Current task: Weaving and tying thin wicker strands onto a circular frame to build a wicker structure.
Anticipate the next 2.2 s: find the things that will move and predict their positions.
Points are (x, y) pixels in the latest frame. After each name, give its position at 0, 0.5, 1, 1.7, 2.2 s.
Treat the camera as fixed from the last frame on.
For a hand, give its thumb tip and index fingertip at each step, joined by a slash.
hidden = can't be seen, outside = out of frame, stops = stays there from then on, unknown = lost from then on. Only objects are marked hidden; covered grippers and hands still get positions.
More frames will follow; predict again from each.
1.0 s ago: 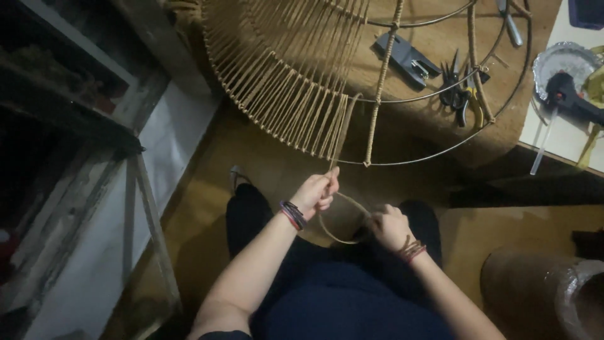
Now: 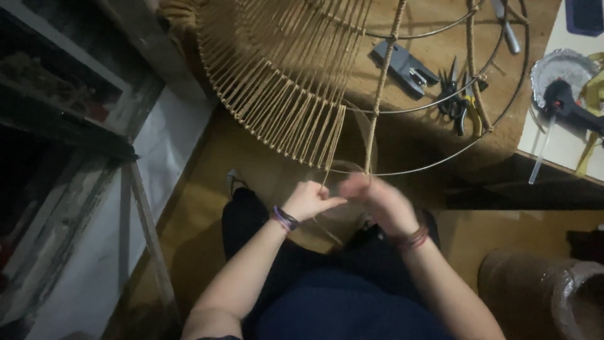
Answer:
thin tan wicker strand: (330, 200) (333, 200) (333, 207) (329, 209) (320, 183)
right hand: (370, 197)/(353, 182) (377, 182)/(356, 179) (377, 196)/(359, 189) (359, 207)/(349, 196) (386, 178)/(365, 170)

